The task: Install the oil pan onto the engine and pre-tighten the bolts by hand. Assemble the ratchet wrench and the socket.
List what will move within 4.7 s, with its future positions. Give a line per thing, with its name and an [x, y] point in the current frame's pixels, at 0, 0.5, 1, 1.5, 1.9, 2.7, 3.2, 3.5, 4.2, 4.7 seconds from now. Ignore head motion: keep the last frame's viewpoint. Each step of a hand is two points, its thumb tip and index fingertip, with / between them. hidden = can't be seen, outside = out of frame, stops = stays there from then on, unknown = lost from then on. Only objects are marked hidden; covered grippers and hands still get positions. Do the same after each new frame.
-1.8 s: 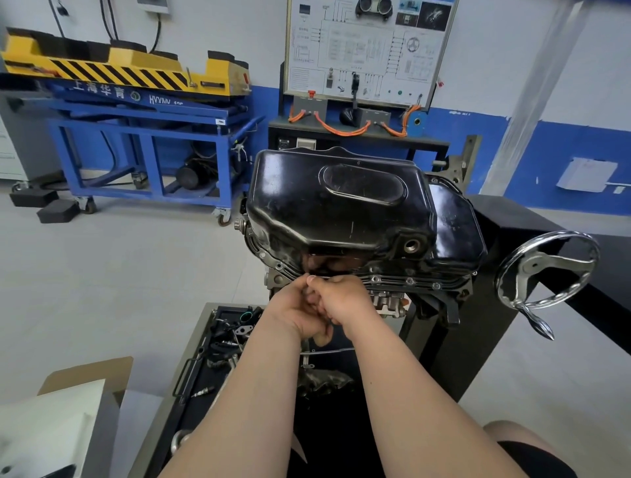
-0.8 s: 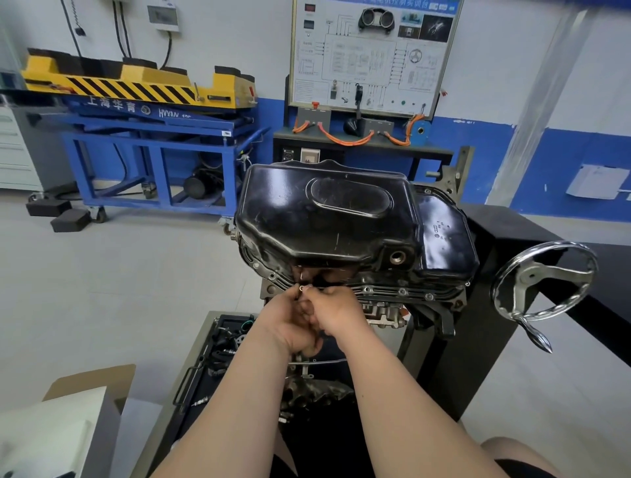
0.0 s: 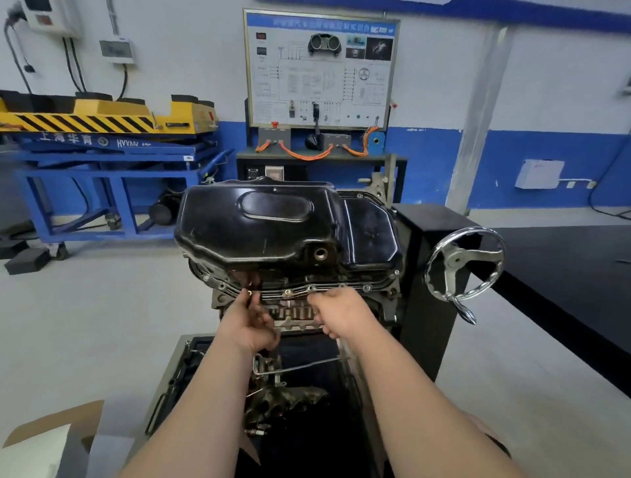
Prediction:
left hand: [251, 288]/[265, 292] outside outside outside outside outside outside outside outside outside
right hand: [308, 298]/[315, 313] outside outside outside outside outside outside outside outside outside

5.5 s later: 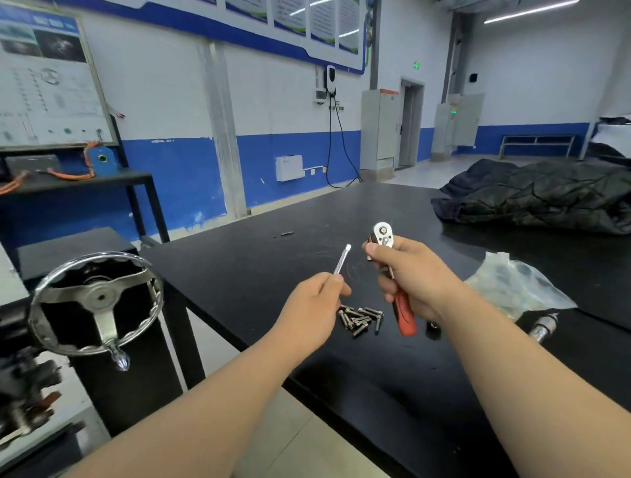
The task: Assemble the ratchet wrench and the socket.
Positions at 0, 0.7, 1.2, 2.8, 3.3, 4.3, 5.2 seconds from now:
red-handled ratchet wrench: [396, 281] [400, 285] [395, 286] [325, 309] [440, 259] [448, 256] [473, 250]
chrome extension bar with socket: [336, 271] [344, 288] [293, 274] [312, 265] [414, 235] [427, 232] [443, 228]
bunch of silver bolts: [360, 319] [360, 319] [360, 319] hidden [373, 316] [402, 280] [398, 292]
left hand: [334, 273]/[349, 293] [342, 292]/[342, 312] [300, 257]/[310, 271] [309, 243]/[324, 248] [403, 325]/[350, 278] [399, 276]/[394, 273] [417, 296]/[369, 260]
right hand: [363, 247]/[368, 256] [361, 258]/[368, 265] [354, 240]/[360, 270] [298, 305]/[319, 267] [426, 247]/[427, 249] [430, 239]/[428, 244] [456, 235]/[450, 243]

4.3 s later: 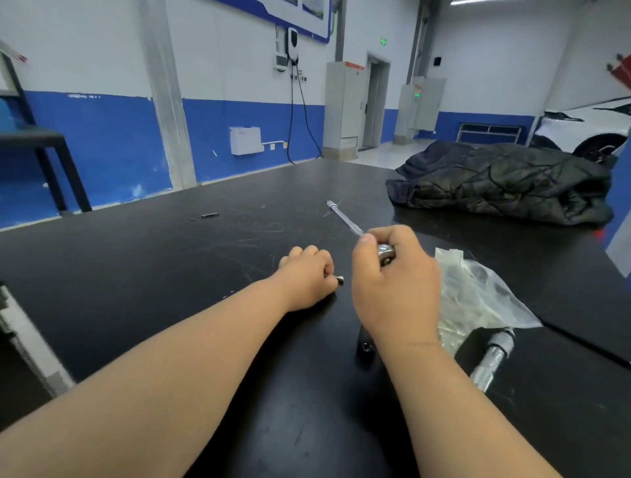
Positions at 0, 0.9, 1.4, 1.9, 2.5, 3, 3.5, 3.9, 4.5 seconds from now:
red-handled ratchet wrench: [386, 256] [419, 249] [412, 248] [416, 248] [422, 291] [424, 294] [439, 297] [441, 300] [359, 304]
chrome extension bar with socket: [352, 225] [376, 217] [372, 220] [374, 219] [394, 216] [399, 217] [428, 221] [432, 223] [290, 212]
bunch of silver bolts: [335, 281] [325, 301] [332, 261] [303, 265] [258, 272] [316, 260] [371, 249] [331, 263] [249, 292]
left hand: [336, 273]/[331, 269] [352, 301]/[300, 252] [342, 263]/[325, 253] [334, 276]/[318, 274] [260, 245]/[273, 247] [309, 306]/[305, 304] [354, 228]/[366, 234] [370, 265]/[373, 275] [270, 250]/[264, 271]
right hand: [364, 232]/[362, 238] [400, 227]/[391, 238] [395, 226]/[385, 238] [395, 228]/[387, 236] [422, 227]/[410, 233] [427, 227]/[413, 232] [455, 230]/[442, 237] [456, 231]/[445, 238] [334, 213]/[329, 227]

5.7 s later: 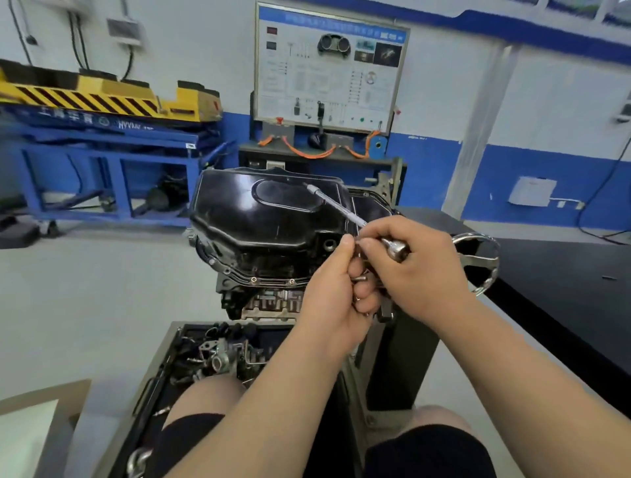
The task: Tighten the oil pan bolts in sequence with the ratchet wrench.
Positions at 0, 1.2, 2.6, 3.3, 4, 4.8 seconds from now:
red-handled ratchet wrench: [402, 254] [515, 337] [425, 267] [419, 267] [416, 262] [485, 284]
chrome extension bar with socket: [347, 214] [430, 316] [396, 269] [392, 270] [392, 268] [409, 252]
bunch of silver bolts: [359, 283] [385, 318] [376, 303] [375, 305] [375, 303] [362, 306]
silver bolt: hidden [378, 297] [374, 281] stops
left hand: [347, 238]/[359, 259] [372, 289]/[380, 303] [369, 281]/[378, 284] [368, 282]/[378, 285] [369, 281]/[376, 285] [363, 291]/[368, 291]
right hand: [364, 239]/[355, 231] [455, 339]/[463, 341] [398, 264]/[413, 265] [394, 262]/[408, 261] [393, 257]/[410, 257] [419, 232]/[443, 248]

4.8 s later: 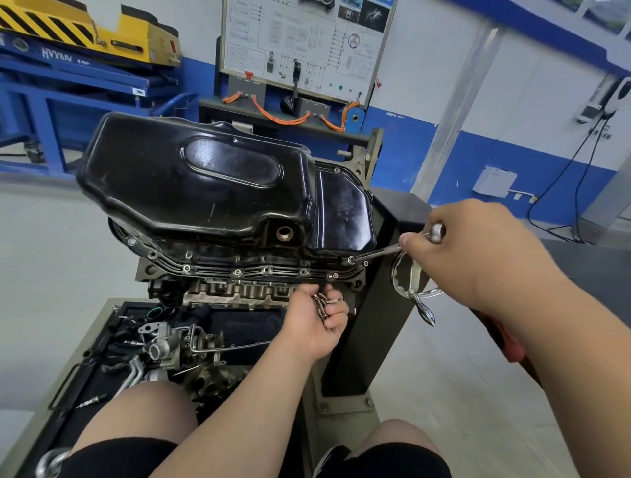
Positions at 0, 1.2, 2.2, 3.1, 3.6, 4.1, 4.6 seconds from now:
red-handled ratchet wrench: [478, 301] [452, 320] [474, 323] [417, 289] [395, 315] [393, 307] [386, 311]
chrome extension bar with socket: [386, 250] [362, 272] [372, 273] [361, 291] [351, 296] [352, 296] [347, 291]
bunch of silver bolts: [322, 305] [307, 307] [313, 310] [315, 314] [313, 311] [305, 325] [309, 316]
left hand: [325, 286]/[331, 288] [310, 283]/[313, 289] [311, 275]/[321, 287] [304, 277]/[321, 277] [305, 274]/[312, 290] [311, 276]/[316, 293] [313, 278]/[322, 277]
right hand: [401, 226]/[429, 249] [383, 251]/[404, 275] [396, 253]/[421, 277] [378, 276]/[403, 294] [365, 309]/[395, 314] [369, 308]/[396, 304] [366, 316]/[390, 311]

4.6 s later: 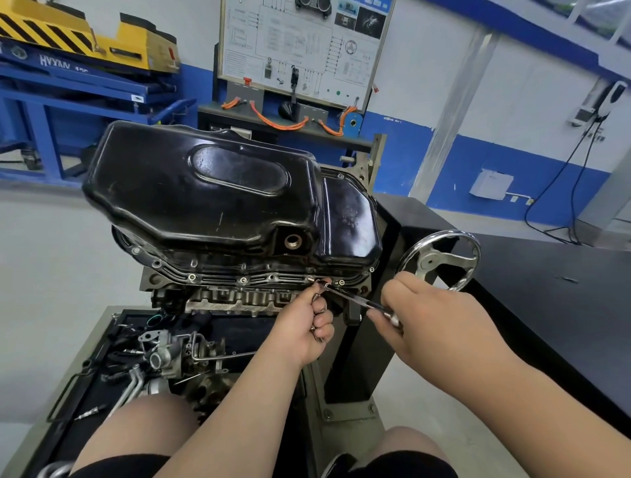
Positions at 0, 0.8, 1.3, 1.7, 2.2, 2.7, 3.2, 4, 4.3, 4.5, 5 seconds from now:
red-handled ratchet wrench: [397, 319] [373, 268] [368, 254] [367, 255] [359, 254] [391, 281] [425, 310] [420, 326] [421, 329] [425, 330] [418, 338]
chrome extension bar with socket: [357, 300] [341, 273] [337, 269] [338, 268] [335, 268] [336, 269] [343, 267] [332, 275] [330, 277] [329, 279] [329, 289]
bunch of silver bolts: [315, 323] [316, 313] [316, 312] [313, 313] [314, 312] [313, 311] [301, 311] [286, 321] [288, 318] [288, 317] [294, 319]
left hand: [319, 285]/[329, 284] [311, 274]/[323, 282] [313, 274]/[324, 281] [312, 274]/[323, 281] [312, 275]/[324, 282] [312, 275]/[323, 281] [304, 295]/[315, 295] [282, 279]/[289, 294] [283, 277]/[290, 289] [281, 278]/[291, 290] [282, 278]/[296, 284]
right hand: [376, 324]/[402, 319] [342, 261]/[373, 272] [335, 247]/[372, 257] [341, 249]/[361, 254] [333, 251]/[359, 251] [338, 238]/[379, 252] [354, 250]/[355, 241] [350, 257]/[353, 263] [350, 257]/[350, 263] [351, 259]/[353, 264] [348, 271]/[353, 275]

